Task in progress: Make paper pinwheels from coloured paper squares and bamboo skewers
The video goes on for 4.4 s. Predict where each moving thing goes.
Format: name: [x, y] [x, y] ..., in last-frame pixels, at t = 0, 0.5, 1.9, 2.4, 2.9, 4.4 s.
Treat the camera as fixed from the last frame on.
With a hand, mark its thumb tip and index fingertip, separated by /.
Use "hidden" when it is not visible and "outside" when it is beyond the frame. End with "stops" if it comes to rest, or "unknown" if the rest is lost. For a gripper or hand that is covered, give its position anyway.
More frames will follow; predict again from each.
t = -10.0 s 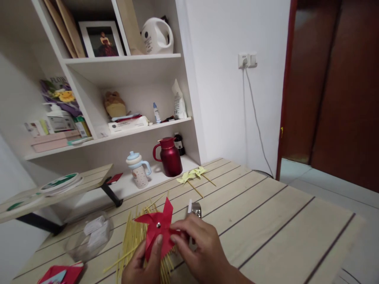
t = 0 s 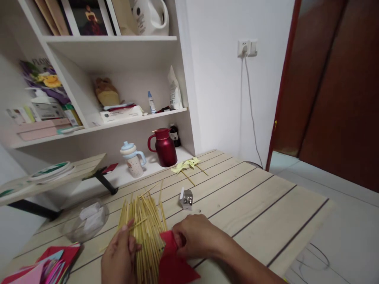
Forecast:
red paper pinwheel: [174, 263] [173, 259] [173, 259] [175, 259] [173, 258] [162, 238]
bamboo skewer: hidden [149, 223] [166, 233] [204, 254] [209, 265] [209, 265]
right hand: [184, 251]/[184, 248] [174, 211]/[170, 217] [176, 197]/[178, 209] [193, 231]/[199, 227] [187, 250]/[179, 244] [187, 222]/[180, 229]

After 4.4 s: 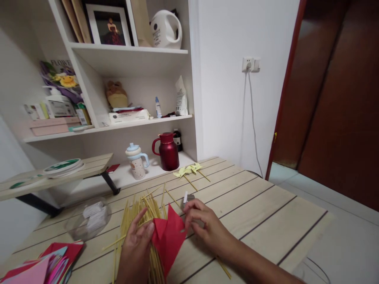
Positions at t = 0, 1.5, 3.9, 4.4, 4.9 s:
pink paper square: [28, 273] [28, 273] [55, 239] [177, 203] [184, 208]
left hand: [155, 221]/[146, 209] [163, 223]/[162, 222] [36, 236]/[41, 239] unknown
right hand: [193, 224]/[187, 230] [169, 217]/[169, 211] [162, 219]/[159, 227] [178, 199]/[173, 194] [182, 197]/[180, 183]

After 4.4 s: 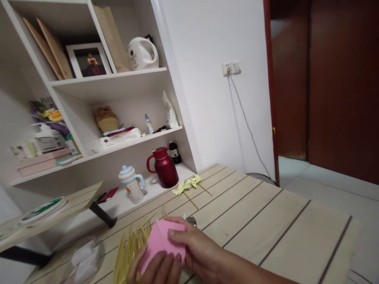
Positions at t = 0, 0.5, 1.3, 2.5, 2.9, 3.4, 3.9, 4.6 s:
pink paper square: [164, 245] [176, 247] [159, 249] [174, 276] [153, 259] [147, 255] [149, 255] [156, 255]
right hand: [169, 235]/[166, 226] [176, 230]/[173, 210] [168, 242]/[171, 212] [174, 243]/[167, 229] [173, 245]/[161, 241] [174, 253]/[160, 252] [177, 253]/[161, 250] [167, 262]/[161, 262]

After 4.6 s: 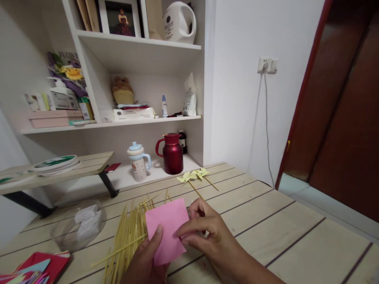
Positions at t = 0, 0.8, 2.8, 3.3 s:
left hand: [166, 225]/[176, 217] [174, 239]/[175, 227] unknown
right hand: [180, 239]/[175, 237] [177, 242]/[179, 238] [182, 237]/[185, 235] [191, 210]/[188, 209]

